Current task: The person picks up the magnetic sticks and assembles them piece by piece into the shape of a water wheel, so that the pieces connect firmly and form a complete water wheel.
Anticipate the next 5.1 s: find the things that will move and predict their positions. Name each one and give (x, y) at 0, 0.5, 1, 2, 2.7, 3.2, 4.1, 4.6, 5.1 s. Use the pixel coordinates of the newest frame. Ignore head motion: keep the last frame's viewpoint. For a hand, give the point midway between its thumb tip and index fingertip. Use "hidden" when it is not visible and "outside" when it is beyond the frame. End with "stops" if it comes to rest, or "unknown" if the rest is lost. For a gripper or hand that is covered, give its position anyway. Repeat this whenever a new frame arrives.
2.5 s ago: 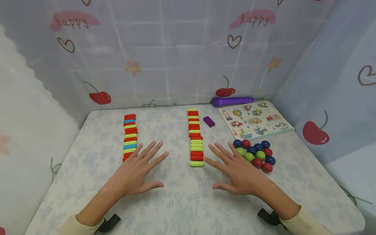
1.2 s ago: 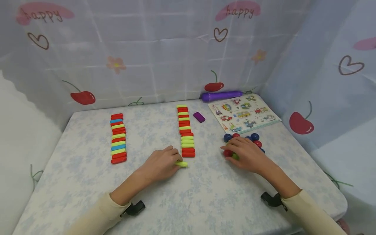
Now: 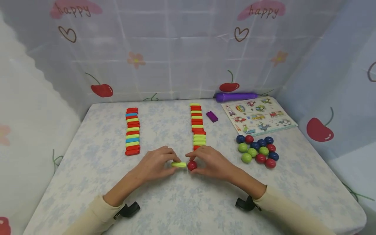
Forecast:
red magnetic stick: (200, 153) (200, 153) (200, 153) (186, 163) (185, 161) (182, 159) (182, 157) (181, 157) (176, 156)
red magnetic stick: (197, 148) (197, 148) (197, 148) hidden (199, 148) (199, 150) (193, 157) (190, 157) (185, 152)
red magnetic ball: (192, 166) (187, 168) (185, 169) (181, 174) (183, 172) (184, 170) (186, 167) (185, 167) (184, 163)
right hand: (191, 165) (198, 157) (203, 156) (188, 163) (199, 151) (201, 151) (194, 157) (197, 150) (202, 147)

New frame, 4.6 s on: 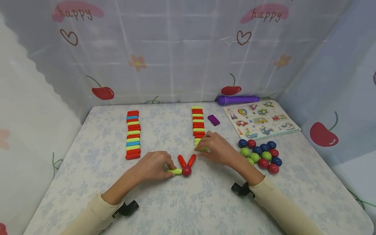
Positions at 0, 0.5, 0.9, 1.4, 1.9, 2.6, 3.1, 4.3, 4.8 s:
yellow-green magnetic stick: (175, 172) (174, 172) (175, 171) (177, 170) (176, 174) (178, 176) (183, 173) (191, 174) (193, 171)
red magnetic stick: (182, 161) (177, 160) (176, 159) (177, 160) (176, 162) (177, 165) (175, 165) (179, 170) (181, 172)
red magnetic stick: (192, 161) (186, 156) (184, 154) (185, 154) (184, 156) (183, 157) (177, 156) (178, 161) (177, 164)
yellow-green magnetic stick: (200, 148) (201, 149) (200, 151) (194, 158) (193, 159) (193, 158) (187, 151) (185, 153) (181, 155)
yellow-green magnetic stick: (197, 143) (197, 143) (197, 143) (197, 143) (197, 143) (201, 144) (202, 148) (195, 154) (191, 152)
red magnetic ball: (186, 171) (185, 167) (185, 165) (186, 165) (186, 167) (187, 167) (186, 161) stops
left hand: (177, 174) (176, 175) (176, 174) (178, 175) (175, 164) (175, 166) (174, 168) (178, 164) (177, 166)
right hand: (198, 154) (204, 150) (203, 153) (197, 158) (197, 158) (202, 148) (204, 150) (203, 144) (205, 147)

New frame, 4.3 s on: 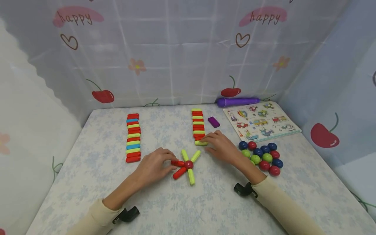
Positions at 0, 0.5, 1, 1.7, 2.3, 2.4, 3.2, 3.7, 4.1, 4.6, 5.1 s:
yellow-green magnetic stick: (192, 176) (194, 174) (195, 171) (195, 172) (180, 179) (180, 178) (178, 177) (178, 177) (173, 179) (173, 179) (175, 177)
red magnetic stick: (179, 173) (182, 175) (183, 174) (183, 174) (169, 174) (168, 174) (167, 172) (166, 173) (166, 172) (166, 170) (166, 169)
red magnetic stick: (178, 163) (177, 166) (177, 167) (177, 166) (169, 165) (168, 164) (167, 163) hidden hidden hidden hidden
yellow-green magnetic stick: (185, 155) (181, 157) (179, 157) (179, 157) (175, 156) (175, 156) (174, 156) (177, 156) (178, 158) (178, 158) (181, 154)
yellow-green magnetic stick: (196, 156) (192, 154) (189, 152) (188, 152) (187, 157) (185, 158) (185, 158) (186, 158) (187, 160) stops
yellow-green magnetic stick: (201, 143) (203, 146) (201, 152) (197, 158) (191, 167) (190, 167) (189, 167) (188, 167) (188, 171) (187, 172) (189, 169)
red magnetic ball: (189, 165) (188, 164) (187, 163) (187, 163) (179, 166) stops
dark blue magnetic ball: (243, 146) (243, 146) (243, 146) (243, 146) (243, 146) (243, 146) (242, 144) (211, 148) (201, 155) stops
left hand: (179, 167) (177, 169) (178, 169) (177, 169) (169, 166) (168, 166) (172, 162) (188, 160) (189, 162) (189, 162) (184, 167)
right hand: (204, 147) (206, 149) (204, 152) (200, 158) (226, 143) (233, 141) (240, 145) (213, 149) (202, 156) stops

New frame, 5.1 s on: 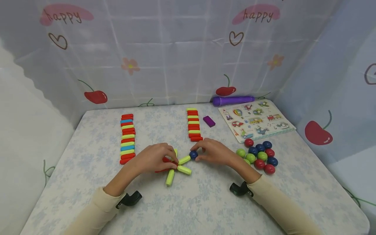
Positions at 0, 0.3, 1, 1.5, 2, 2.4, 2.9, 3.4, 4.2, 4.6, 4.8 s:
yellow-green magnetic stick: (170, 178) (171, 177) (179, 175) (179, 174) (179, 175) (180, 175) (182, 173) (183, 173) (185, 169) (185, 165) (185, 162)
red magnetic stick: (161, 170) (162, 170) (166, 175) (167, 175) (167, 175) (168, 176) (169, 177) (170, 178) (175, 178) (179, 176) (182, 173)
red magnetic stick: hidden hidden hidden (161, 168) (161, 168) (162, 169) (161, 170) (162, 171) (164, 175) (168, 176) (171, 179)
yellow-green magnetic stick: (176, 154) (175, 154) (167, 158) (166, 158) (166, 158) (166, 159) (166, 159) (165, 159) (164, 164) (163, 168) (162, 172)
yellow-green magnetic stick: (184, 160) (184, 160) (177, 153) (176, 153) (177, 154) (176, 154) (174, 154) (173, 154) hidden hidden hidden
yellow-green magnetic stick: (184, 170) (185, 170) (183, 160) (183, 160) (183, 160) (184, 160) (183, 158) (182, 158) (180, 156) (176, 154) (173, 152)
dark blue magnetic ball: (193, 155) (194, 155) (179, 145) (178, 145) (179, 145) (178, 145) (175, 144) (173, 144) (166, 145) (160, 149) (158, 151)
green magnetic ball: (241, 153) (241, 153) (241, 153) (221, 145) (197, 153) (194, 156) (192, 153) (191, 152) (185, 148) (178, 146) (171, 145)
red magnetic ball: (248, 142) (248, 142) (248, 142) (248, 142) (248, 142) (248, 142) (248, 142) (248, 142) (248, 141) (233, 140) (220, 144)
right hand: (195, 156) (201, 151) (241, 153) (223, 147) (198, 154) (195, 157) (220, 141) (250, 140) (249, 142) (233, 139) (221, 144)

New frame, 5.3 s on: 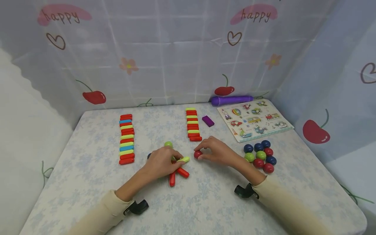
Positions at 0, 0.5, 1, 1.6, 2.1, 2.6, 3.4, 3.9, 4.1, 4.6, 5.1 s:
yellow-green magnetic stick: (183, 160) (183, 160) (183, 161) (178, 155) (173, 153) hidden hidden (171, 153) (170, 155) (166, 159) hidden
red magnetic stick: (183, 172) (181, 173) (182, 172) (184, 165) (182, 160) (183, 160) (183, 160) (182, 159) (179, 157) stops
red magnetic stick: (173, 179) (171, 179) (172, 178) (180, 175) (184, 171) (183, 171) (183, 171) (183, 170) (184, 166) (183, 163) (184, 162)
yellow-green magnetic stick: (161, 172) (161, 172) (161, 173) (169, 178) (174, 178) (174, 178) (174, 178) (175, 177) (179, 175) (181, 173) (182, 172)
yellow-green magnetic stick: hidden hidden hidden (160, 170) (163, 175) (163, 176) (162, 175) (163, 175) (167, 177) (170, 178) (172, 177)
yellow-green magnetic stick: (173, 158) hidden hidden (165, 159) hidden hidden hidden hidden (160, 169) (161, 172) (161, 174)
dark blue magnetic ball: (150, 156) (150, 155) (149, 163) (148, 174) (153, 184) (153, 183) (152, 183) (154, 185) (161, 189) (168, 191) (170, 191)
green magnetic ball: (168, 145) (169, 145) (169, 145) hidden hidden hidden hidden hidden (149, 173) (149, 178) (151, 180)
red magnetic ball: (198, 155) (192, 156) (193, 156) (182, 146) (172, 145) (172, 145) (172, 145) (169, 145) hidden hidden hidden
dark blue magnetic ball: (248, 148) (248, 148) (248, 148) (246, 148) (235, 143) (201, 148) (192, 154) (190, 152) (185, 148) (180, 146) (178, 145)
green magnetic ball: (244, 162) (244, 162) (244, 162) (244, 162) (244, 162) (244, 162) (244, 162) (244, 162) (244, 162) (237, 159) (204, 158)
left hand: (185, 162) (184, 162) (174, 167) (174, 168) (176, 166) (183, 163) (180, 165) (174, 167) (174, 168) (175, 168) (181, 165)
right hand: (198, 155) (194, 156) (237, 142) (248, 147) (236, 144) (203, 149) (198, 152) (241, 152) (244, 162) (238, 161) (205, 160)

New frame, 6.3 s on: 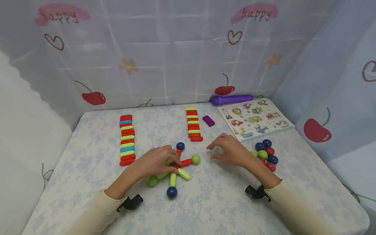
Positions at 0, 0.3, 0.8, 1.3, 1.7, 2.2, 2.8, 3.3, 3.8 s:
yellow-green magnetic stick: (169, 162) (168, 161) hidden hidden hidden hidden hidden (162, 166) (163, 169)
red magnetic stick: (178, 155) (179, 155) hidden hidden hidden hidden hidden (172, 158) (171, 160)
yellow-green magnetic stick: (173, 180) (173, 179) (180, 178) (180, 180) (180, 179) (179, 179) (179, 180) (179, 178) (180, 182)
yellow-green magnetic stick: (163, 175) (163, 174) (168, 179) (167, 182) (167, 182) (166, 181) (166, 181) (167, 178) (169, 182)
dark blue magnetic ball: (172, 193) (172, 192) (186, 189) (186, 189) (186, 189) (185, 189) (184, 190) (184, 191) (187, 193)
green magnetic ball: (152, 181) (152, 181) (162, 191) (162, 191) (162, 191) (161, 191) (161, 191) (161, 191) (162, 196)
dark blue magnetic ball: (180, 146) (180, 146) (170, 146) (170, 147) (169, 147) (169, 146) (169, 147) (170, 147) (169, 150)
green magnetic ball: (196, 159) (196, 159) (190, 151) (189, 151) (190, 151) stops
green magnetic ball: (253, 154) (252, 154) (251, 154) (251, 156) (222, 162) (197, 168) (197, 170) stops
left hand: (181, 170) (178, 169) (180, 170) (189, 172) (191, 170) (189, 170) (188, 169) (174, 148) (171, 151)
right hand: (211, 154) (240, 151) (248, 156) (250, 158) (223, 163) (197, 171) (200, 153) (200, 140) (198, 143)

